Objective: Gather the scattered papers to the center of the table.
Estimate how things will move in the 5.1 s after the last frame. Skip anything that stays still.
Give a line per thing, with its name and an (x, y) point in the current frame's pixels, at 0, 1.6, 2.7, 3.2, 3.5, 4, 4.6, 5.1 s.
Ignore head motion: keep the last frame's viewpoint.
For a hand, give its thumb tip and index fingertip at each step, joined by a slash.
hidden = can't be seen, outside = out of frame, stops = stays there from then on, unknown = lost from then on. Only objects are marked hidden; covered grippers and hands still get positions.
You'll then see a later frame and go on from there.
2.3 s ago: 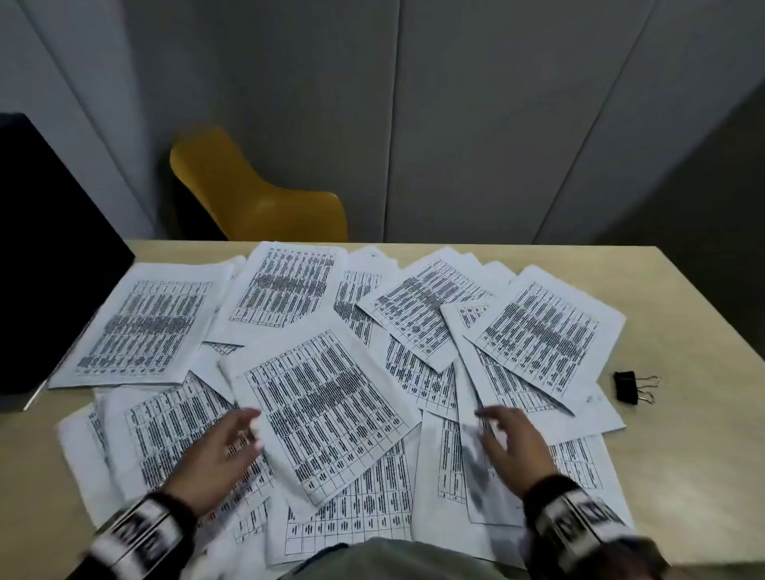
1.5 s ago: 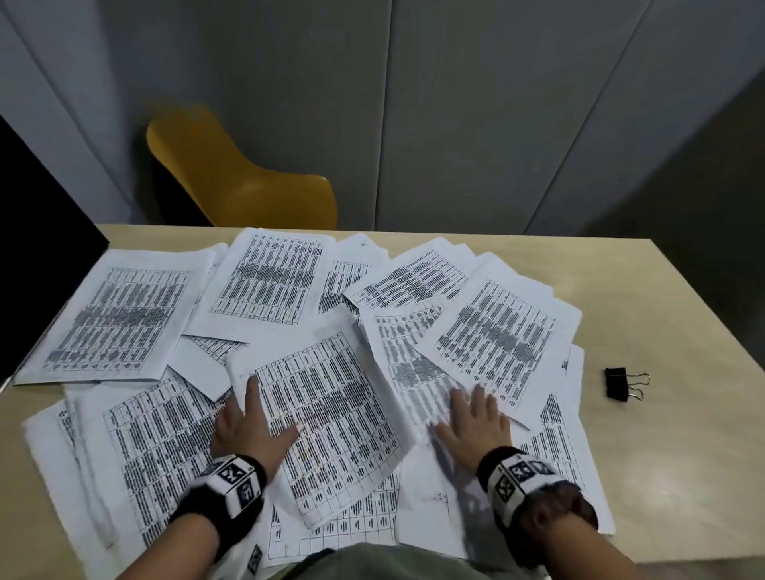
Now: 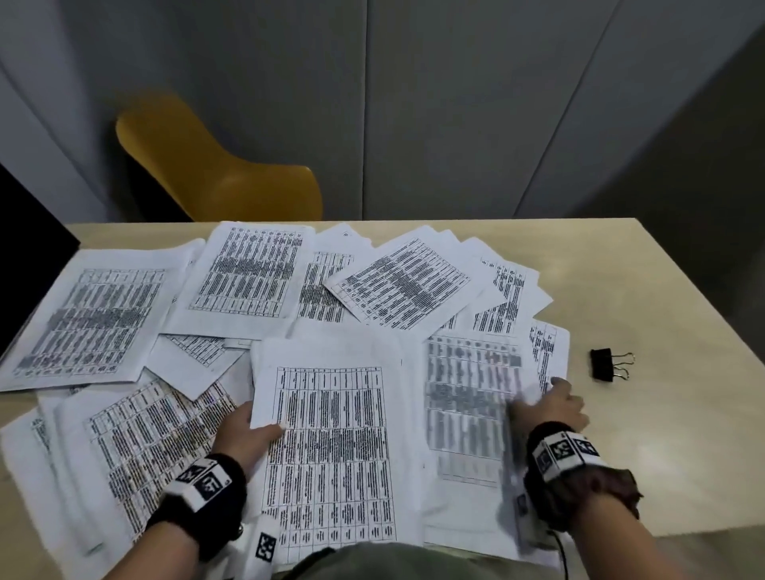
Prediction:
bundle of printed papers: (332, 442) (324, 449) (328, 451) (337, 470) (342, 426) (335, 411) stops
few printed sheets: (406, 285) (428, 274) (525, 248) (359, 408) hidden hidden hidden hidden
few printed sheets: hidden hidden hidden (475, 310) (475, 310) (471, 314) (455, 358) (462, 358)
left hand: (281, 428)/(274, 412) (284, 449)/(276, 436) (286, 451)/(269, 433) (259, 409)/(262, 420) (288, 459)/(274, 446) (277, 454)/(269, 441) stops
right hand: (512, 403)/(550, 387) (462, 315)/(468, 321) (536, 317)/(542, 318) (424, 413)/(428, 404) (439, 378)/(453, 372) (495, 389)/(512, 380) (505, 400)/(532, 404) (476, 428)/(497, 432)

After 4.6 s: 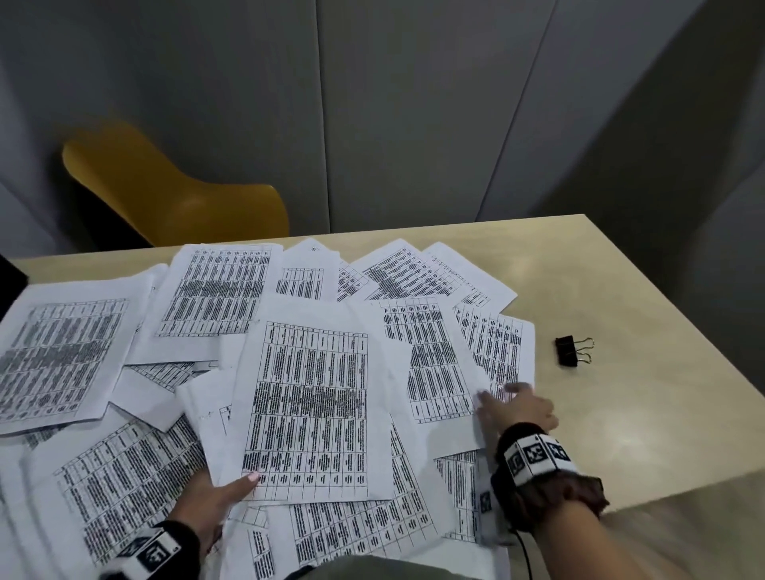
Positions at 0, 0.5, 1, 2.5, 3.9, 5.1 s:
bundle of printed papers: (317, 425) (316, 425) (318, 425) (290, 432) (338, 437) (336, 419)
few printed sheets: (430, 359) (436, 358) (463, 348) (428, 288) (344, 372) hidden
printed sheet with blank back: hidden hidden hidden hidden (445, 341) (513, 369)
left hand: (258, 476)/(254, 461) (258, 477)/(254, 463) (260, 476)/(258, 461) (275, 455)/(267, 450) (266, 450)/(261, 445) (276, 459)/(273, 444)
right hand: (481, 395)/(506, 396) (456, 425)/(477, 427) (523, 404)/(516, 401) (492, 349)/(498, 338) (416, 402)/(448, 392) (450, 443)/(461, 388)

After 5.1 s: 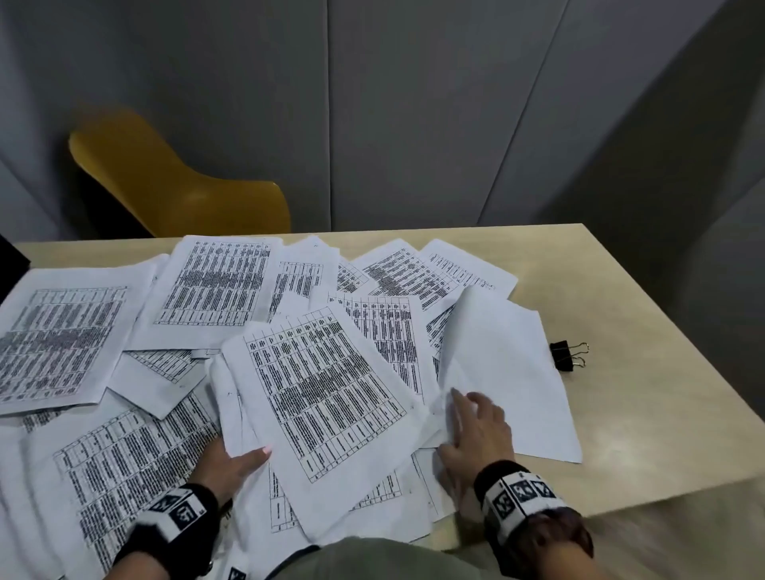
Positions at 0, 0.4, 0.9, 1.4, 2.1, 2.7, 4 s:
bundle of printed papers: (332, 413) (334, 414) (329, 415) (333, 424) (302, 396) (301, 382) (300, 405)
printed sheet with blank back: (508, 371) (497, 365) (397, 302) (338, 405) hidden hidden hidden
few printed sheets: (469, 270) (469, 270) (469, 270) (469, 270) (469, 302) (456, 332) (451, 292)
left hand: (272, 449)/(269, 435) (271, 452)/(268, 438) (273, 451)/(265, 438) (277, 446)/(269, 438) (252, 437)/(243, 434) (256, 423)/(256, 422) (265, 425)/(258, 426)
right hand: (444, 440)/(457, 388) (512, 420)/(578, 394) (401, 383)/(393, 370) (343, 416)/(349, 393) (442, 352)/(449, 336) (466, 361)/(493, 349) (481, 348)/(486, 330)

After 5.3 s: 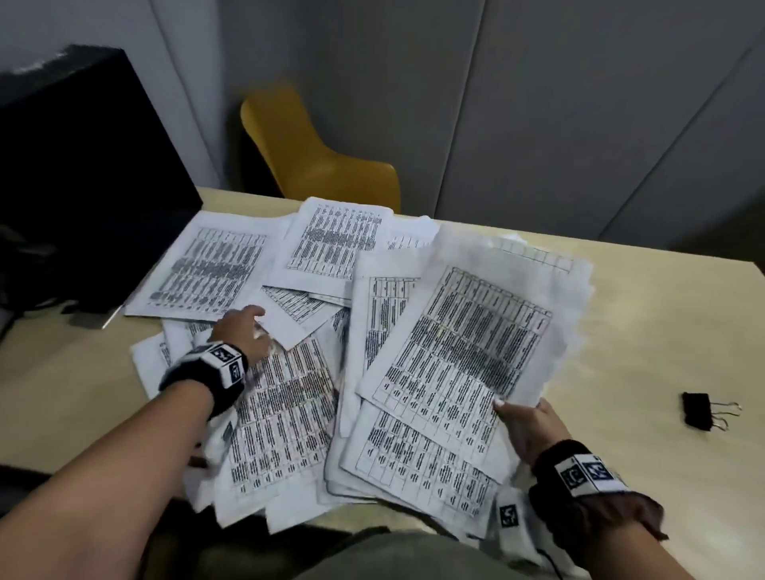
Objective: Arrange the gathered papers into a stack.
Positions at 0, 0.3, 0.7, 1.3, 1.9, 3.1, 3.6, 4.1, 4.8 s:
bundle of printed papers: (460, 371) (442, 362) (441, 371) (448, 363) (445, 372) (439, 376) (441, 373) (466, 357) (425, 376)
few printed sheets: (209, 269) (209, 269) (250, 312) (281, 336) (311, 346) (300, 352) (279, 349) (347, 283) (419, 366)
left hand: (266, 336)/(261, 314) (288, 333)/(261, 314) (315, 386)/(305, 360) (283, 362)/(259, 337) (270, 367)/(214, 343) (255, 398)/(244, 402) (207, 381)/(209, 380) (265, 324)/(273, 339) (344, 343)/(322, 359)
right hand: (494, 405)/(493, 404) (483, 385)/(490, 391) (474, 392)/(484, 394) (481, 397)/(488, 403) (480, 396)/(499, 406) (474, 396)/(481, 394) (473, 395)/(481, 395) (467, 396)/(476, 396) (471, 409)/(480, 414)

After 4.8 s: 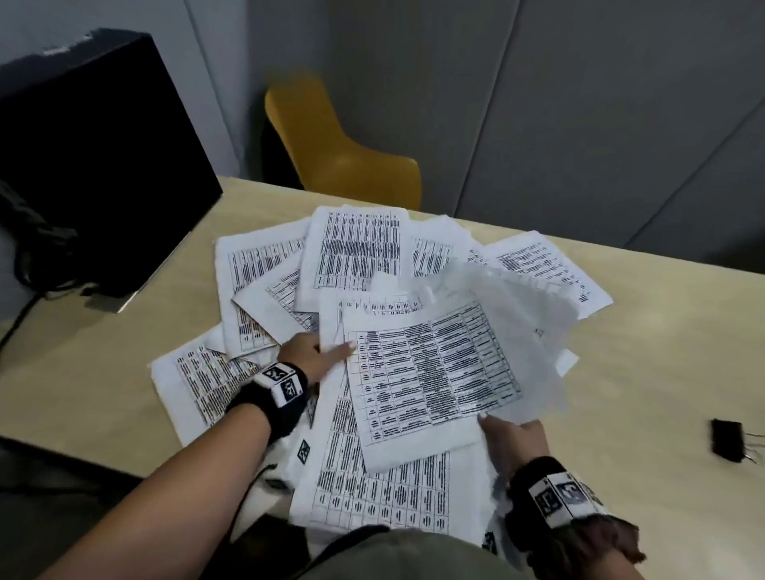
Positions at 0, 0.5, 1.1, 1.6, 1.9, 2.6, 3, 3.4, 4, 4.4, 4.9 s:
bundle of printed papers: (436, 383) (466, 353) (451, 352) (453, 352) (451, 351) (444, 354) (445, 355) (443, 353) (443, 353) (437, 359) (436, 358)
few printed sheets: (359, 249) (347, 252) (283, 273) (312, 292) (319, 286) (288, 306) (292, 311) (293, 311) (291, 297) (285, 306) (297, 284)
left hand: (354, 344)/(332, 357) (325, 345)/(315, 315) (296, 323)/(267, 304) (321, 329)/(270, 297) (326, 338)/(294, 317) (282, 353)/(252, 323) (256, 292)/(230, 286) (275, 294)/(264, 292) (234, 298)/(234, 295) (246, 365)/(253, 362) (281, 360)/(275, 351)
right hand: (483, 420)/(491, 426) (504, 386)/(499, 415) (488, 379)/(494, 393) (487, 381)/(488, 399) (481, 381)/(482, 400) (490, 388)/(489, 405) (482, 385)/(479, 400) (485, 385)/(489, 389) (487, 387)/(481, 396) (489, 384)/(486, 392) (483, 382)/(487, 392)

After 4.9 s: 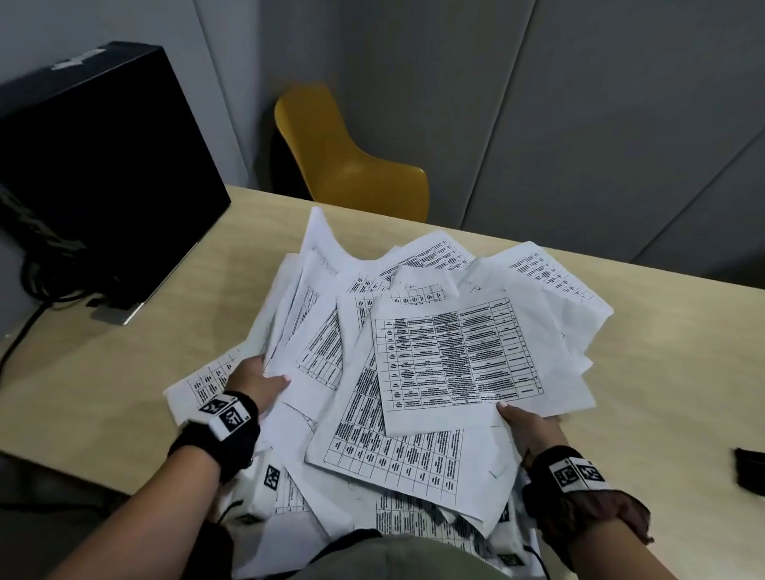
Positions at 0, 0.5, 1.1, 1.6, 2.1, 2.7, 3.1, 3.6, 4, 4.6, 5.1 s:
bundle of printed papers: (445, 377) (442, 381) (442, 378) (500, 392) (439, 409) (443, 404) (454, 401) (495, 380) (486, 379) (479, 382) (474, 385)
few printed sheets: (305, 299) (308, 293) (312, 311) (435, 263) (393, 351) (432, 358) (456, 370) hidden hidden hidden hidden
few printed sheets: hidden hidden hidden hidden (306, 347) (306, 347) (306, 347) (306, 347) (306, 342) (299, 384) (317, 395)
left hand: (287, 376)/(280, 367) (268, 364)/(267, 366) (212, 310)/(215, 336) (324, 292)/(315, 303) (310, 374)/(308, 364) (346, 382)/(345, 368) (374, 380)/(358, 353) (297, 392)/(239, 374) (291, 356)/(228, 360) (291, 413)/(250, 392) (291, 390)/(282, 389)
right hand: (494, 404)/(498, 413) (496, 406)/(509, 410) (489, 411)/(520, 419) (493, 424)/(517, 424) (496, 430)/(515, 428) (529, 408)/(514, 414) (499, 449)/(518, 459) (517, 448)/(530, 465) (512, 445)/(520, 460) (513, 442)/(513, 456) (504, 439)/(518, 451)

